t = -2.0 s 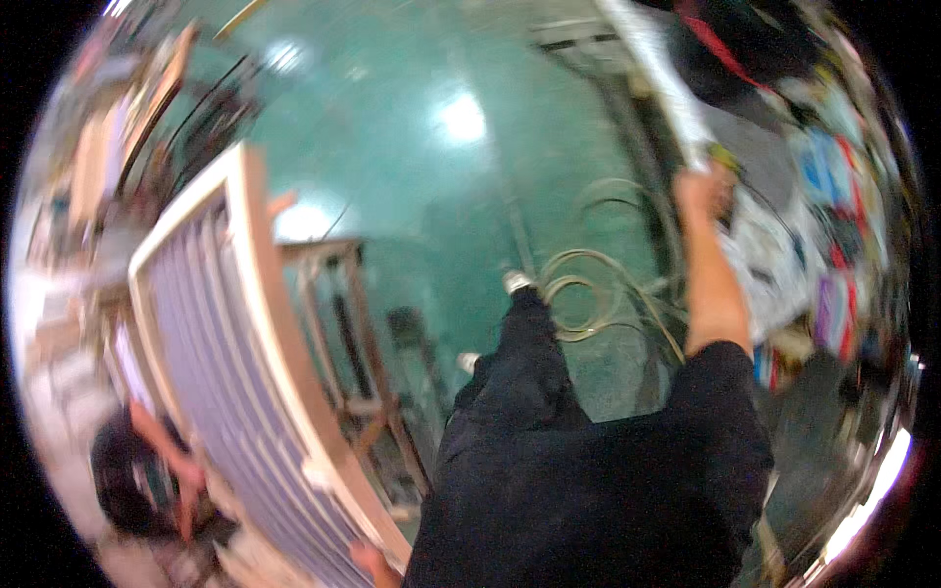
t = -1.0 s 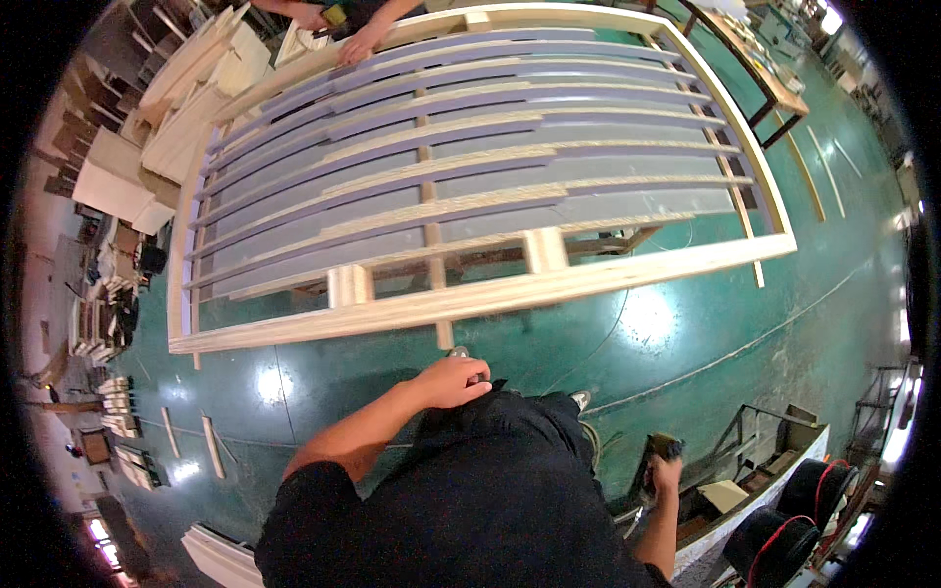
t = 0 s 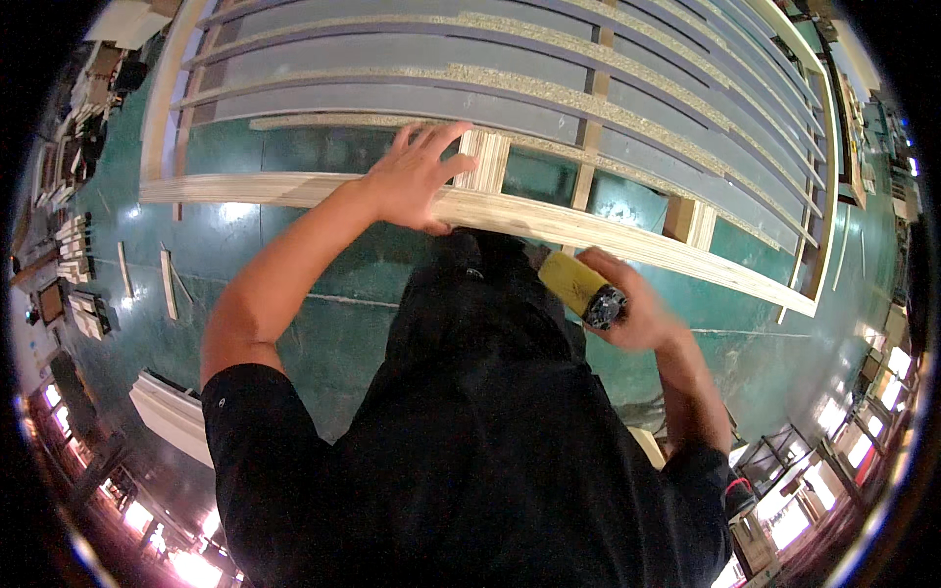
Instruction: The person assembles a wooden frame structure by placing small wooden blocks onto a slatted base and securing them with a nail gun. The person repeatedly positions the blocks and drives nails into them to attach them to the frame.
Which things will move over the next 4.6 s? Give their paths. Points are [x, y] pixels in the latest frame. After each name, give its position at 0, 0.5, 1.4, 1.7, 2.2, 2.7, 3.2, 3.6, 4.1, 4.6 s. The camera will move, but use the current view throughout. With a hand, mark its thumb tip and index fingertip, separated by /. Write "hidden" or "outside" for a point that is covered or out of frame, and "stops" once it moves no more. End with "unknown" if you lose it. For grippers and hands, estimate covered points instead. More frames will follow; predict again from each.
yellow pneumatic nail gun: [579, 288] [518, 206] [535, 205] [533, 208] [591, 243] [540, 211] [534, 209] [569, 245] [710, 305] [722, 278]
left hand: [440, 227]/[472, 162] [459, 219]/[488, 158] [452, 220]/[483, 155] [452, 219]/[484, 155] [445, 219]/[475, 156] [448, 222]/[480, 155] [445, 223]/[477, 156] [445, 221]/[475, 158] [654, 263]/[698, 213] [646, 261]/[691, 209]
right hand: [589, 316]/[577, 265] [534, 232]/[516, 195] [551, 239]/[534, 190] [549, 242]/[531, 193] [596, 279]/[587, 222] [553, 238]/[538, 191] [548, 236]/[532, 193] [592, 267]/[571, 225] [720, 324]/[713, 293] [733, 296]/[725, 271]

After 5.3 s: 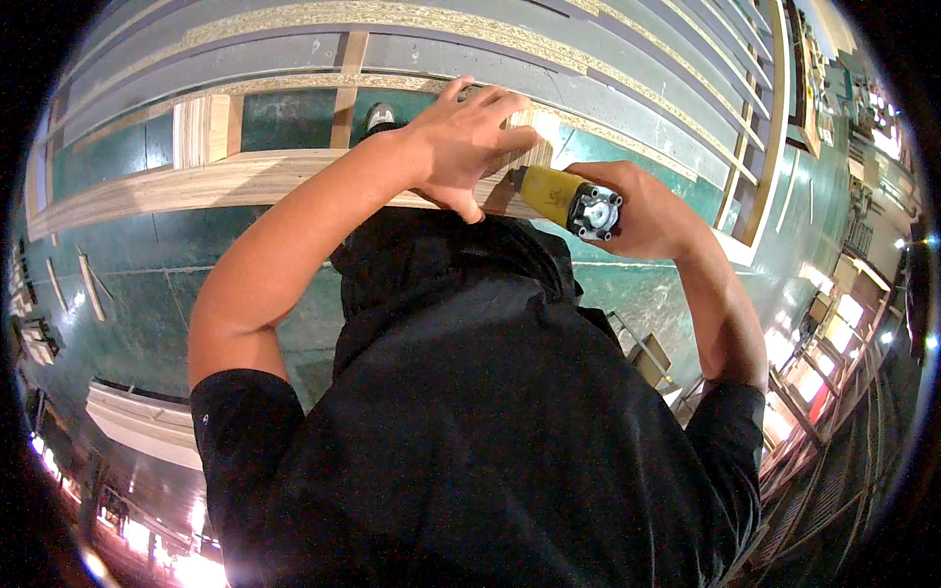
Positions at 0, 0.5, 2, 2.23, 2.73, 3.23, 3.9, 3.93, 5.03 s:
yellow pneumatic nail gun: [568, 200] [590, 210] [507, 354] [479, 401] [498, 451] [476, 450] [486, 465] [486, 465] hidden
left hand: [470, 201]/[534, 136] [464, 204]/[530, 135] [496, 158]/[523, 98] [476, 138]/[504, 83] [462, 99]/[486, 56] [493, 166]/[507, 108] [433, 77]/[467, 38] [437, 82]/[476, 44] [169, 159]/[158, 147]
right hand: [589, 230]/[561, 186] [605, 238]/[581, 194] [487, 342]/[489, 343] [469, 378]/[470, 378] [481, 432]/[480, 443] [459, 427]/[467, 442] [511, 382]/[520, 384] [515, 374]/[524, 375] [564, 131]/[570, 133]

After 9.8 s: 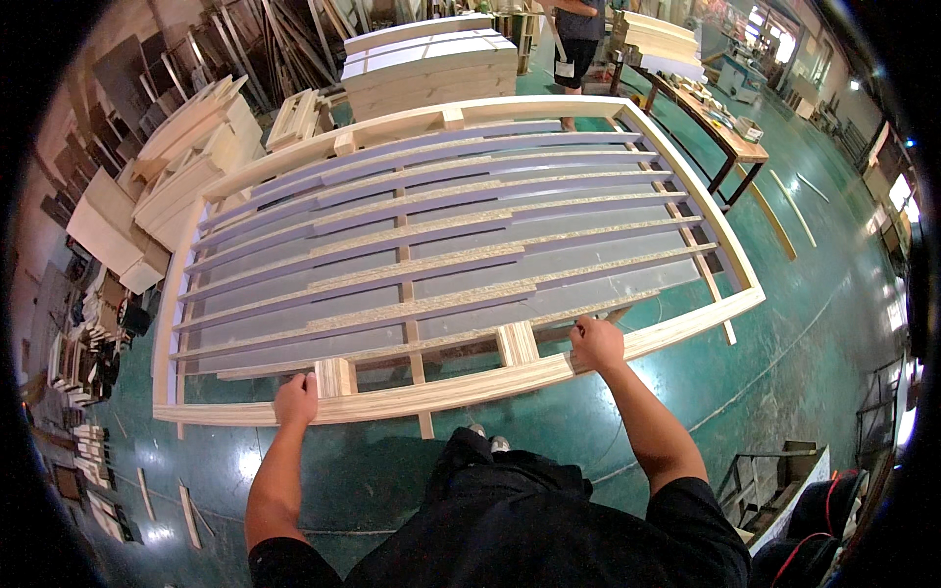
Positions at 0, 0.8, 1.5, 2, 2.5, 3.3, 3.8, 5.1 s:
right hand: [575, 329]/[581, 331] [573, 331]/[581, 332] [575, 330]/[580, 332] [574, 331]/[580, 332] [573, 331]/[579, 332] [573, 331]/[578, 331] [573, 331]/[579, 330] [670, 353]/[668, 351]

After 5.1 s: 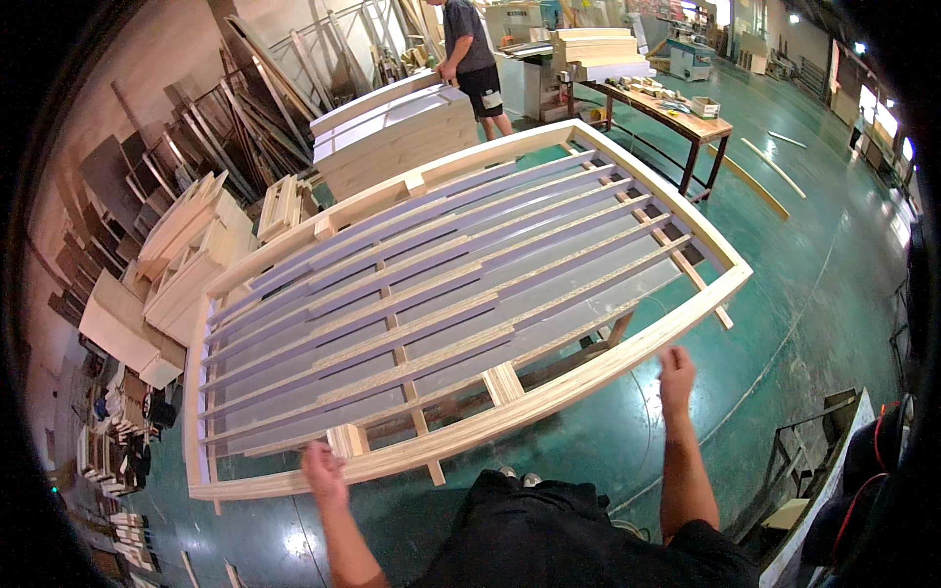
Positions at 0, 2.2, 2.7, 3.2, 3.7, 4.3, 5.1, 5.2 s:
left hand: [314, 444]/[327, 446] [171, 570]/[165, 527] [292, 450]/[294, 459] [306, 450]/[308, 467] [309, 449]/[310, 466] [309, 450]/[310, 468] [331, 437]/[324, 447] [342, 425]/[336, 438]
right hand: [654, 356]/[653, 355] [740, 366]/[701, 284] [609, 316]/[616, 313] [611, 326]/[623, 332] [616, 327]/[628, 330] [617, 327]/[629, 329] [654, 327]/[659, 322] [668, 326]/[674, 320]

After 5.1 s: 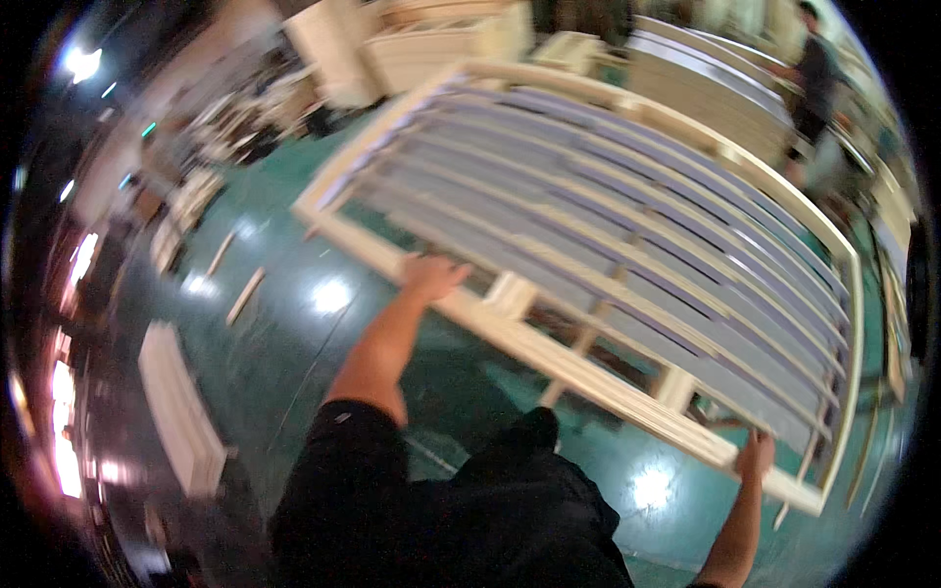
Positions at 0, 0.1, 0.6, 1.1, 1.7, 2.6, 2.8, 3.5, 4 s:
left hand: [468, 270]/[450, 272] [488, 269]/[468, 273] [417, 264]/[398, 276] [412, 267]/[395, 278] [407, 270]/[394, 277] [402, 272]/[386, 280] [402, 272]/[389, 277] [416, 278]/[398, 290] [416, 277]/[398, 288]
right hand: [752, 433]/[756, 434] [759, 445]/[764, 445] [722, 426]/[723, 435] [724, 424]/[726, 432] [723, 420]/[725, 429] [719, 445]/[731, 442] [721, 441]/[734, 435] [729, 442]/[741, 435] [728, 443]/[743, 435]

